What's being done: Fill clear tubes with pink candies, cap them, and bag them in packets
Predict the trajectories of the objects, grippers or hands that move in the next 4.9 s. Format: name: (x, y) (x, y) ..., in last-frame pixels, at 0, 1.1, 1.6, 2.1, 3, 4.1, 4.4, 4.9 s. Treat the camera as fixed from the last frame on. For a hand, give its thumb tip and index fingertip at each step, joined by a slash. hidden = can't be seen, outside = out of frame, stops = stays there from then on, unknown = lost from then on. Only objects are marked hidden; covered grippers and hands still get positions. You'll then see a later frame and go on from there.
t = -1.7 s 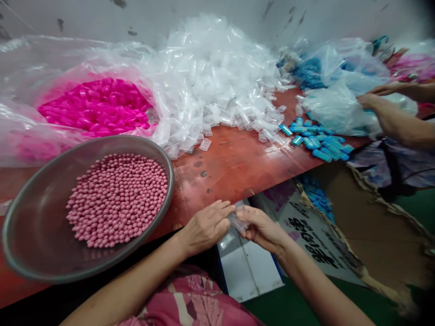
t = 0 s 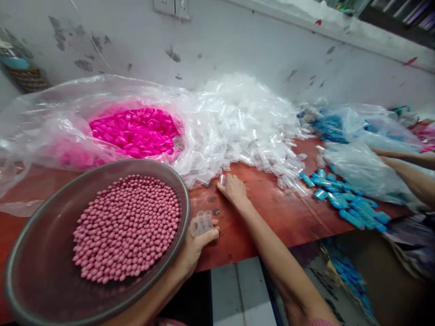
metal bowl of pink candies: (101, 241) (101, 241) (101, 241) (101, 241) (105, 239) (130, 226) stops
bunch of clear tubes: (202, 224) hidden hidden (238, 254) (103, 221) (129, 181) (132, 180) (132, 176)

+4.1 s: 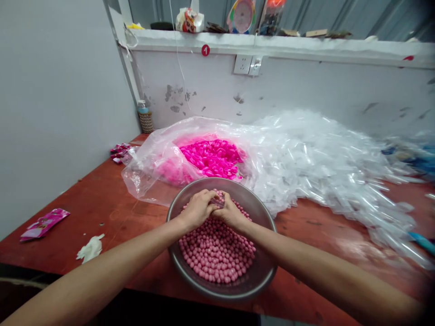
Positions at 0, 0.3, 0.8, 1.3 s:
bunch of clear tubes: (217, 199) (218, 198) (218, 195) (208, 202)
left hand: (215, 206)/(220, 200) (216, 204)/(221, 198) (216, 199)/(215, 201) (213, 204)/(212, 193)
right hand: (211, 212)/(216, 193) (212, 210)/(217, 193) (209, 208)/(218, 187) (224, 231)/(221, 224)

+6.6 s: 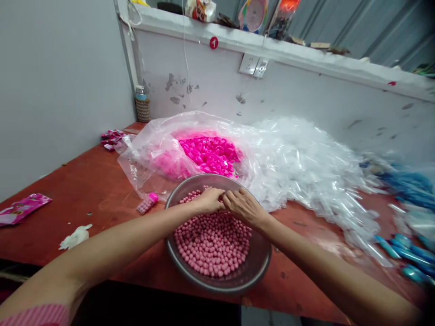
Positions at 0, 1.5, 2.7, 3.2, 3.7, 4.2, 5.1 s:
clear candy tube: hidden (209, 189) (206, 186) (210, 190) (209, 199) (215, 202) (205, 195)
bright pink cap: hidden hidden (221, 183) (229, 181) (215, 194) (224, 204) (208, 184)
left hand: (224, 206)/(228, 204) (213, 187)/(215, 184) (209, 181)/(211, 179) (214, 189)/(218, 187) (214, 201)/(218, 204) (220, 208)/(222, 212) (209, 186)/(210, 186)
right hand: (228, 202)/(226, 201) (224, 155)/(225, 159) (222, 179)/(220, 182) (228, 183)/(224, 185) (220, 203)/(210, 194) (222, 210)/(210, 184) (202, 203)/(210, 176)

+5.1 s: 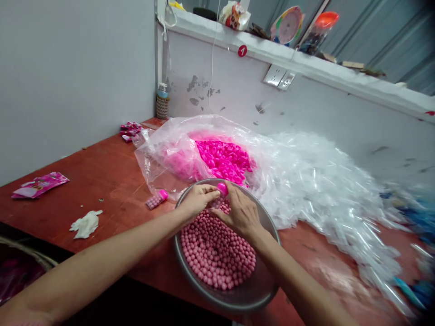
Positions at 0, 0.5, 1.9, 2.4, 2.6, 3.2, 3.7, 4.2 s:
clear candy tube: (218, 200) (147, 188) (146, 192) stops
clear candy tube: hidden hidden (217, 202) (225, 201) (229, 203) (222, 196) (214, 192) (217, 201)
bright pink cap: (222, 189) (154, 181) (154, 187) stops
left hand: (227, 192)/(226, 192) (150, 182)/(150, 180) (223, 196)/(224, 196) (228, 204)/(232, 201) (227, 202)/(230, 199) (224, 197)/(227, 194) (215, 181)/(220, 186) (224, 204)/(230, 199)
right hand: (215, 208)/(226, 181) (213, 211)/(213, 201) (220, 206)/(221, 202) (230, 206)/(228, 203) (235, 209)/(236, 209) (234, 170)/(236, 172) (235, 170)/(237, 172) (232, 206)/(223, 198)

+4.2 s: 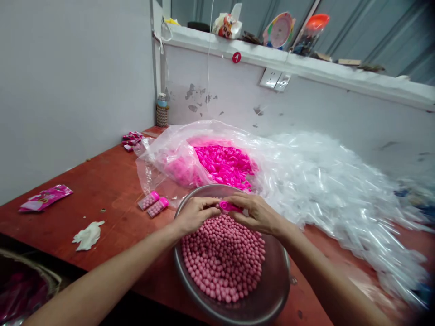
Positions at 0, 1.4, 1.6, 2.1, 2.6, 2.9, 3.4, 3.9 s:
clear candy tube: (216, 208) (213, 207) (213, 215) (220, 214) (213, 209) (213, 208) (162, 189) hidden
bright pink cap: (226, 206) (219, 197) (217, 206) (229, 215) (217, 196) (216, 196) (171, 182) hidden
left hand: (222, 211)/(229, 205) (221, 210)/(227, 204) (219, 215)/(223, 219) (225, 220)/(228, 225) (218, 203)/(219, 203) (218, 204)/(218, 204) (169, 185)/(169, 180) (183, 184)/(185, 177)
right hand: (231, 213)/(221, 205) (226, 208)/(215, 197) (227, 215)/(214, 204) (228, 220)/(214, 198) (211, 215)/(218, 189) (210, 215)/(217, 190) (243, 197)/(240, 196) (218, 207)/(221, 197)

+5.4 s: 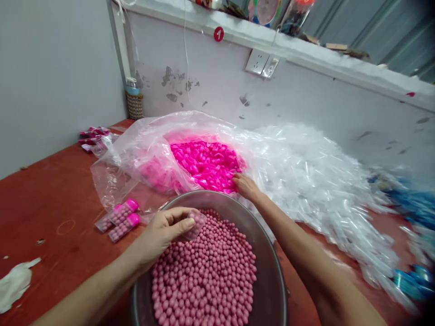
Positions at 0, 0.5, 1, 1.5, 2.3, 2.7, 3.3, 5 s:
clear candy tube: (194, 224) (188, 230) (183, 239) (191, 233) (184, 247) (176, 242) (180, 244) hidden
bright pink cap: hidden (221, 203) (210, 229) (211, 223) (200, 232) (198, 221) (200, 230) hidden
left hand: (197, 222)/(201, 214) (194, 224)/(200, 215) (192, 228)/(198, 220) (196, 230)/(204, 219) (195, 235)/(204, 223) (191, 230)/(199, 218) (193, 235)/(203, 220) unknown
right hand: (234, 185)/(231, 185) (217, 207)/(218, 195) (214, 223)/(205, 220) (212, 225)/(205, 209) (209, 240)/(200, 223) (219, 232)/(214, 225) (206, 227)/(197, 225) (320, 234)/(308, 225)

